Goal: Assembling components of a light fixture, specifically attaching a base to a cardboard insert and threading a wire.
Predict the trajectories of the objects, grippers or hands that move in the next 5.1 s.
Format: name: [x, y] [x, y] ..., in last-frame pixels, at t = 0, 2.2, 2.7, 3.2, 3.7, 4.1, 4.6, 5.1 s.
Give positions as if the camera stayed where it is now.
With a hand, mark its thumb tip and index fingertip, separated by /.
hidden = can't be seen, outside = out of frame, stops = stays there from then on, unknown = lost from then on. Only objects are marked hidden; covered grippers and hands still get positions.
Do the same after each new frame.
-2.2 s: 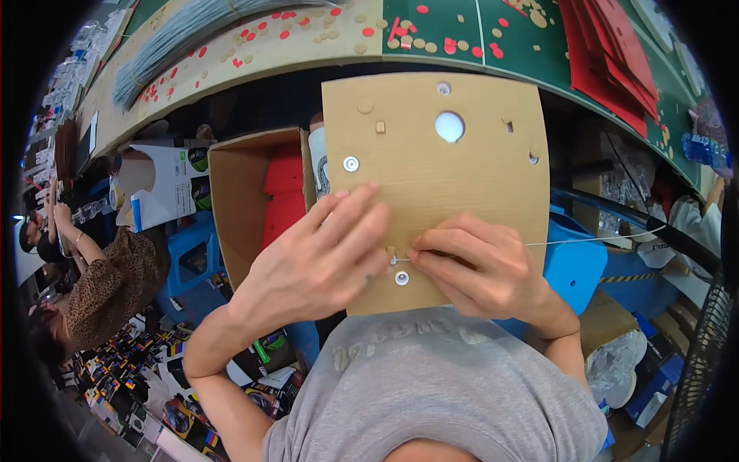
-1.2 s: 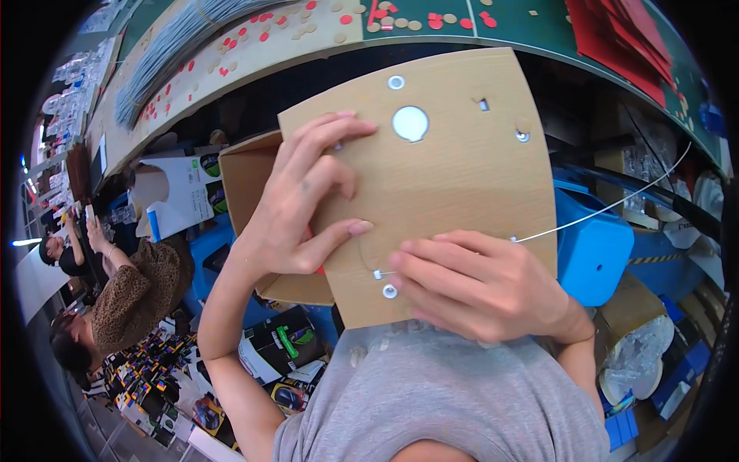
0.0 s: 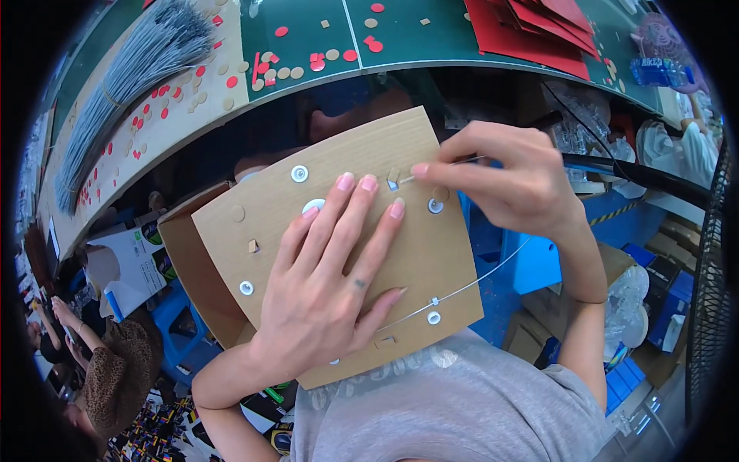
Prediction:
brown cardboard insert with lamp base: [344, 248] [341, 248] [345, 261] [357, 270] [344, 281] [348, 278] [346, 275] [348, 272]
thin silver wire tie: [506, 261] [499, 261] [512, 172] [473, 198] [466, 213] [463, 213] [460, 199] [462, 296]
left hand: [381, 295]/[395, 209] [386, 301]/[372, 206] [351, 237]/[358, 210] [281, 256]/[275, 260] [285, 266]/[248, 192] [283, 263]/[243, 189] [279, 260]/[238, 190] [286, 261]/[246, 185]
right hand: [459, 175]/[420, 165] [468, 218]/[425, 178] [424, 258]/[414, 242] [367, 241]/[331, 226] [364, 259]/[306, 241] [379, 260]/[308, 237] [378, 257]/[302, 234] [377, 251]/[312, 231]

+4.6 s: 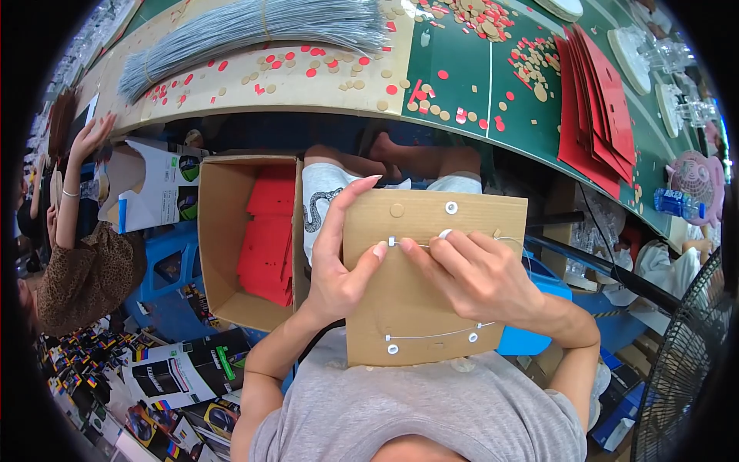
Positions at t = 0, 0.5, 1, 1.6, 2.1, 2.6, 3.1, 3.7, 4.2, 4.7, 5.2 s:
brown cardboard insert with lamp base: [430, 280] [432, 278] [435, 276] [437, 262] [418, 263] [427, 257] [429, 251] [430, 254] [424, 259] [409, 284] [412, 287]
thin silver wire tie: [527, 254] [506, 317] [497, 321] [503, 247] [480, 253] [482, 259] [483, 253] [480, 244] [426, 313] [413, 344] [415, 348]
left hand: [377, 248]/[366, 178] [380, 252]/[373, 177] [369, 243]/[381, 227] [348, 229]/[344, 238] [328, 217]/[328, 217] [340, 230]/[338, 215] [333, 216]/[339, 236] [352, 236]/[344, 248] [354, 298]/[351, 245] [365, 231]/[364, 217] [374, 240]/[374, 234]
right hand: [449, 275]/[411, 237] [451, 271]/[420, 238] [471, 259]/[483, 228] [475, 285]/[506, 255] [472, 289]/[493, 267] [467, 292]/[488, 266] [466, 299]/[482, 273] [468, 293]/[477, 255] [397, 244]/[387, 172] [451, 241]/[455, 202] [443, 230]/[438, 217]

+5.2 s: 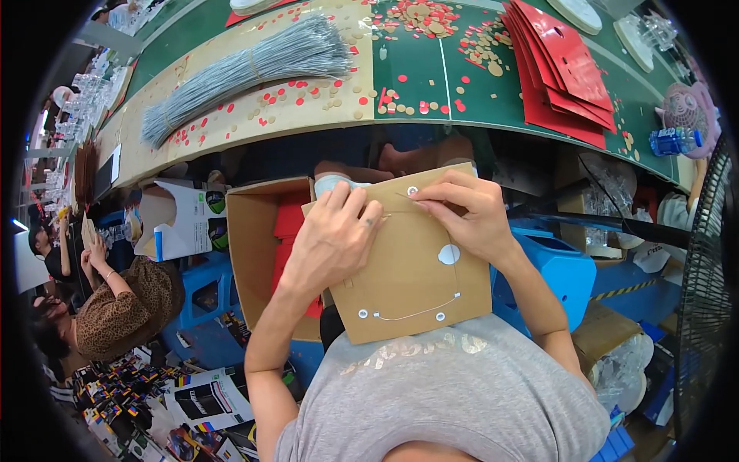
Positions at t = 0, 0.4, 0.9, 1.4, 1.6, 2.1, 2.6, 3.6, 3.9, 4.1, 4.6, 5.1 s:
left hand: [369, 222]/[367, 216] [373, 236]/[378, 225] [387, 218]/[380, 212] [388, 214]/[386, 206] [388, 213]/[386, 206] [383, 216]/[386, 210] [378, 225]/[383, 213] [382, 215]/[373, 205] [379, 215]/[374, 210] [382, 214]/[378, 210] [392, 224]/[390, 213] [384, 219]/[384, 206]
right hand: [424, 202]/[414, 191] [430, 208]/[419, 198] [422, 205]/[409, 197] [418, 209]/[405, 202] [412, 212]/[401, 202] [407, 211]/[404, 204] [406, 208]/[403, 202] [413, 205]/[406, 198] [416, 204]/[409, 197] [412, 209]/[406, 202] [409, 213]/[405, 205] [409, 210]/[411, 202]

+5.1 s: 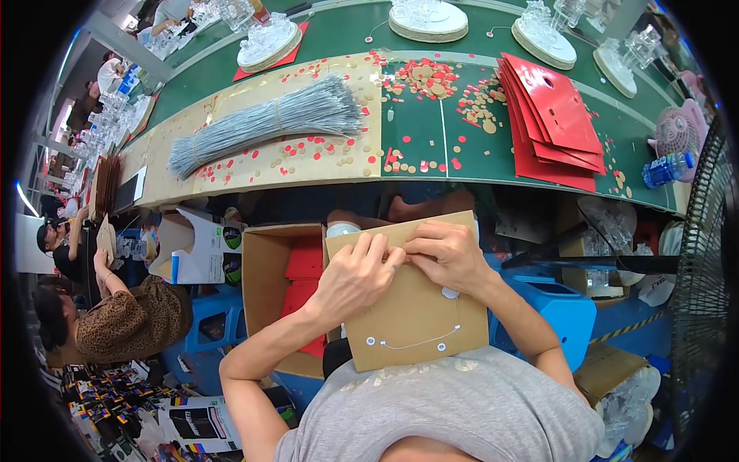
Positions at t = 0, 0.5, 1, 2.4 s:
left hand: [386, 266]/[386, 254] [383, 279]/[384, 266] [401, 277]/[395, 273] [382, 286]/[397, 257]

